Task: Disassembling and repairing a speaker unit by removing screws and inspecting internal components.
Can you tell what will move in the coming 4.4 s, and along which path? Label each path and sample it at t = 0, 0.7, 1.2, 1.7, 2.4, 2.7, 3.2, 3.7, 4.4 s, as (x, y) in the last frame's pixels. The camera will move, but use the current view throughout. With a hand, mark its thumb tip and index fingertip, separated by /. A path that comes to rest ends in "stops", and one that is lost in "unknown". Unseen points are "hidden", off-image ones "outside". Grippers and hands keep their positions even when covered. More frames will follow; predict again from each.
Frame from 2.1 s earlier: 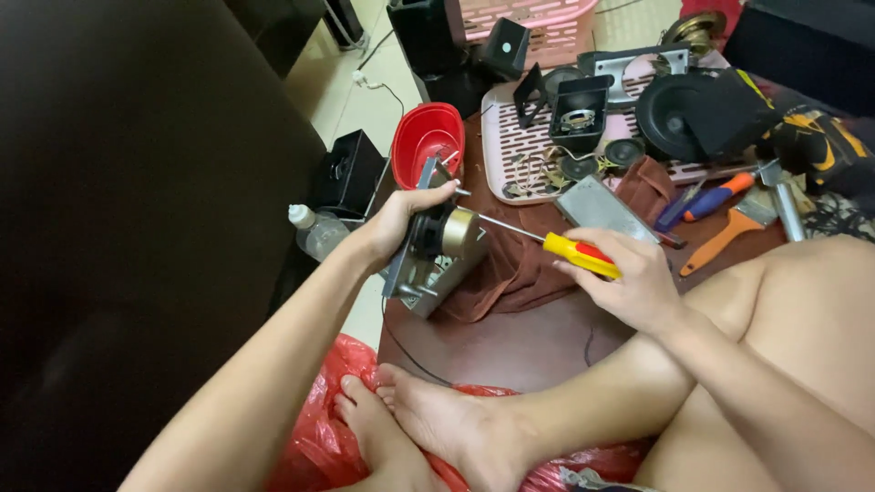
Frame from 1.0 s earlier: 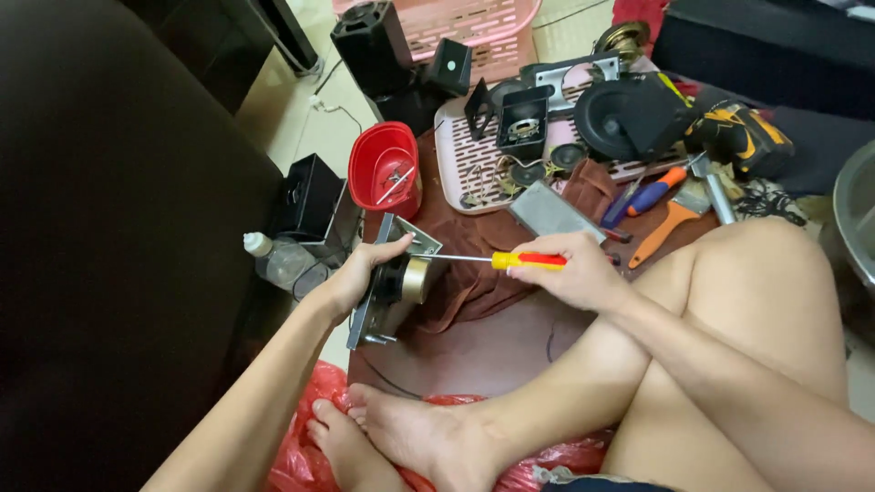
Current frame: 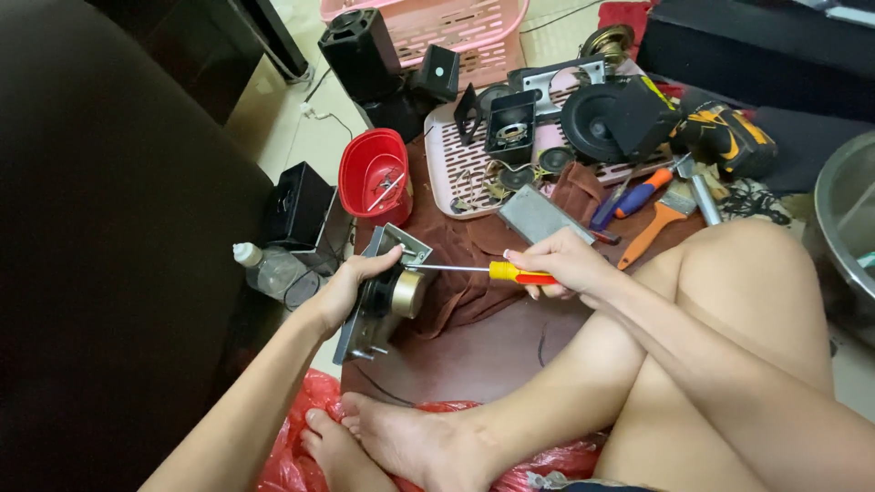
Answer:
yellow and red screwdriver: (502, 271) (491, 266) (503, 262) (488, 239) (466, 240) (463, 245) (468, 236) (460, 242) (477, 232)
speaker driver on gray faceplate: (384, 292) (374, 270) (383, 280) (370, 271) (366, 286) (362, 286) (365, 295) (357, 287) (356, 274)
left hand: (402, 244)/(403, 270) (386, 220)/(392, 241) (396, 230)/(402, 257) (343, 213)/(378, 236) (350, 238)/(379, 249) (338, 235)/(370, 250) (361, 250)/(384, 264) (342, 233)/(373, 249) (338, 221)/(368, 233)
right hand: (507, 253)/(519, 284) (504, 284)/(500, 258) (519, 256)/(514, 264) (510, 258)/(499, 226) (476, 225)/(489, 238) (484, 261)/(472, 237) (486, 229)/(499, 239) (483, 258)/(472, 231) (509, 258)/(500, 223)

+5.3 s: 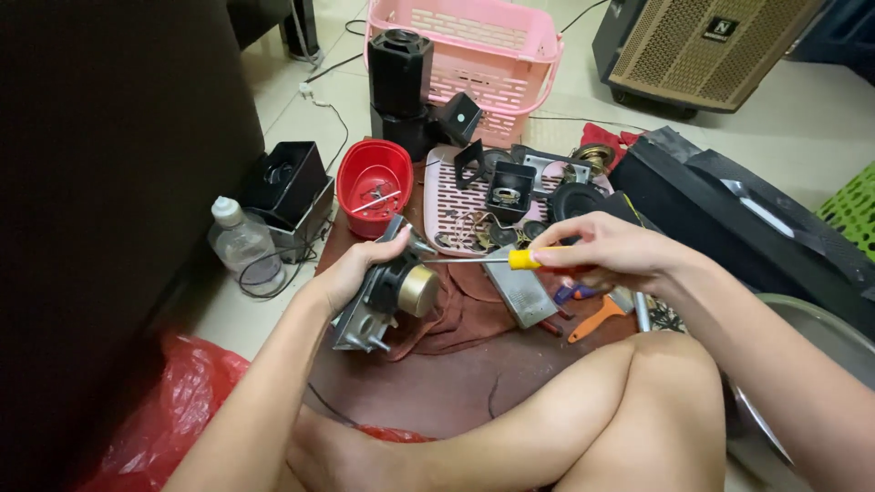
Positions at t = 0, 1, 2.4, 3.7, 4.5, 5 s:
yellow and red screwdriver: (520, 258) (590, 301) (554, 287) (563, 280) (487, 193) (461, 181)
speaker driver on gray faceplate: (391, 288) (389, 284) (379, 254) (398, 266) stops
left hand: (406, 235)/(409, 252) (412, 247)/(410, 269) (328, 214)/(363, 233) (360, 334)/(329, 242) (424, 254)/(413, 215) (419, 254)/(411, 215)
right hand: (538, 256)/(532, 259) (615, 312)/(604, 311) (571, 292)/(564, 293) (579, 287)/(565, 285) (497, 160)/(512, 169) (462, 149)/(476, 154)

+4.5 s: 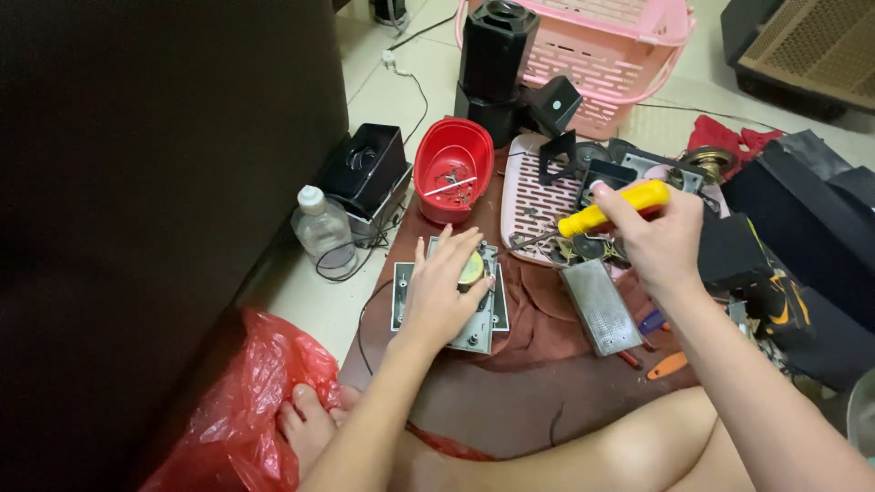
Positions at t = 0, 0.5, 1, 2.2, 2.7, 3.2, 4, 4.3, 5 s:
yellow and red screwdriver: (576, 224) (548, 210) (543, 210) (504, 203) (502, 194) (541, 196) hidden hidden (535, 229)
speaker driver on gray faceplate: (462, 290) (461, 287) (462, 290) (462, 272) (455, 272) (426, 236) (418, 231) (422, 231) (483, 257)
gray speaker enclosure box: (448, 301) (448, 301) (448, 301) (454, 303) (451, 308) (444, 284) (444, 274) (447, 281) (451, 302)
left hand: (491, 282)/(483, 236) (484, 281)/(480, 236) (483, 282)/(479, 238) (508, 230)/(505, 218) (493, 236)/(495, 189) (466, 250)/(463, 228) (414, 242)/(394, 244) (433, 278)/(374, 248) (452, 356)/(412, 265)
right hand: (596, 189)/(612, 200) (557, 174)/(571, 179) (549, 171)/(566, 175) (502, 197)/(489, 183) (502, 171)/(500, 165) (552, 170)/(544, 164) (417, 239)/(441, 222) (414, 244)/(444, 226) (487, 236)/(527, 252)

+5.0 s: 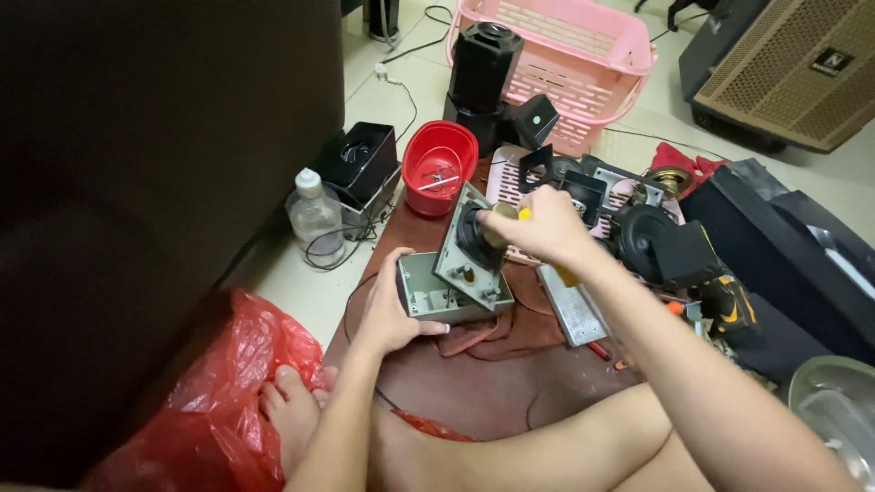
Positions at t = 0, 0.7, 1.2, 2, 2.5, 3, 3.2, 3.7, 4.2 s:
yellow and red screwdriver: (526, 216) (531, 200) (534, 188) (512, 190) (503, 199) (498, 211) (499, 217) (509, 221) (512, 218)
speaker driver on gray faceplate: (479, 242) (452, 288) (455, 295) (457, 294) (458, 296) (463, 302) stops
gray speaker enclosure box: (444, 290) (475, 290) stops
left hand: (448, 332)/(412, 250) (413, 210)/(427, 199) (452, 239)/(447, 235) (453, 243)/(450, 232) (460, 248)/(459, 223) (481, 241)/(497, 227) (501, 261)/(491, 235) (509, 249)/(507, 245) (510, 252)/(493, 242)
right hand: (484, 220)/(518, 237) (435, 281)/(475, 264) (543, 139)/(540, 114) (510, 144)/(509, 134) (508, 184)/(510, 157) (509, 205)/(500, 181) (503, 214)/(495, 186) (514, 212)/(511, 194) (523, 209)/(520, 193)

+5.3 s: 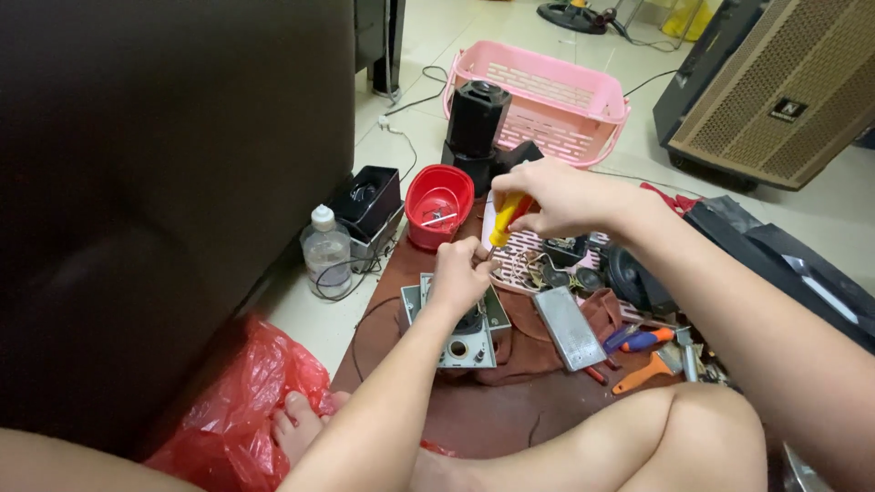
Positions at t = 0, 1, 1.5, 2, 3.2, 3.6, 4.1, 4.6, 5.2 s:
right hand: (517, 233)/(505, 205) (518, 223)/(523, 201) (501, 226)/(500, 206) (497, 209)/(524, 201) (504, 222)/(513, 199) (496, 219)/(502, 201) (487, 217)/(504, 200) (495, 220)/(496, 210) (493, 221)/(502, 203)

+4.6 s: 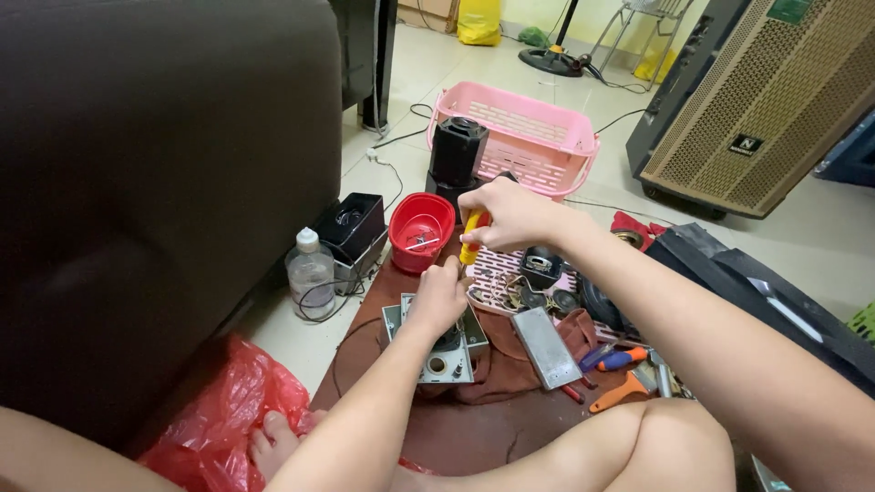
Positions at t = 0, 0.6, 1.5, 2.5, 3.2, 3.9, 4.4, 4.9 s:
yellow and red screwdriver: (468, 253) (467, 256) (476, 253) (468, 254) (460, 257) (468, 256) (541, 288) (508, 343)
speaker driver on gray faceplate: (442, 340) (442, 342) (440, 337) (438, 344) (438, 346) (441, 345) (435, 327) (429, 320)
left hand: (470, 277)/(462, 278) (466, 288)/(465, 281) (475, 280)/(458, 281) (469, 282)/(457, 286) (467, 284)/(456, 284) (459, 292)/(460, 281) (390, 248)/(387, 241) (373, 303)/(381, 300)
right hand: (468, 239)/(469, 230) (466, 240)/(475, 223) (474, 222)/(495, 225) (471, 227)/(494, 211) (472, 246)/(477, 235) (474, 227)/(487, 220) (562, 288)/(565, 289) (426, 313)/(463, 303)

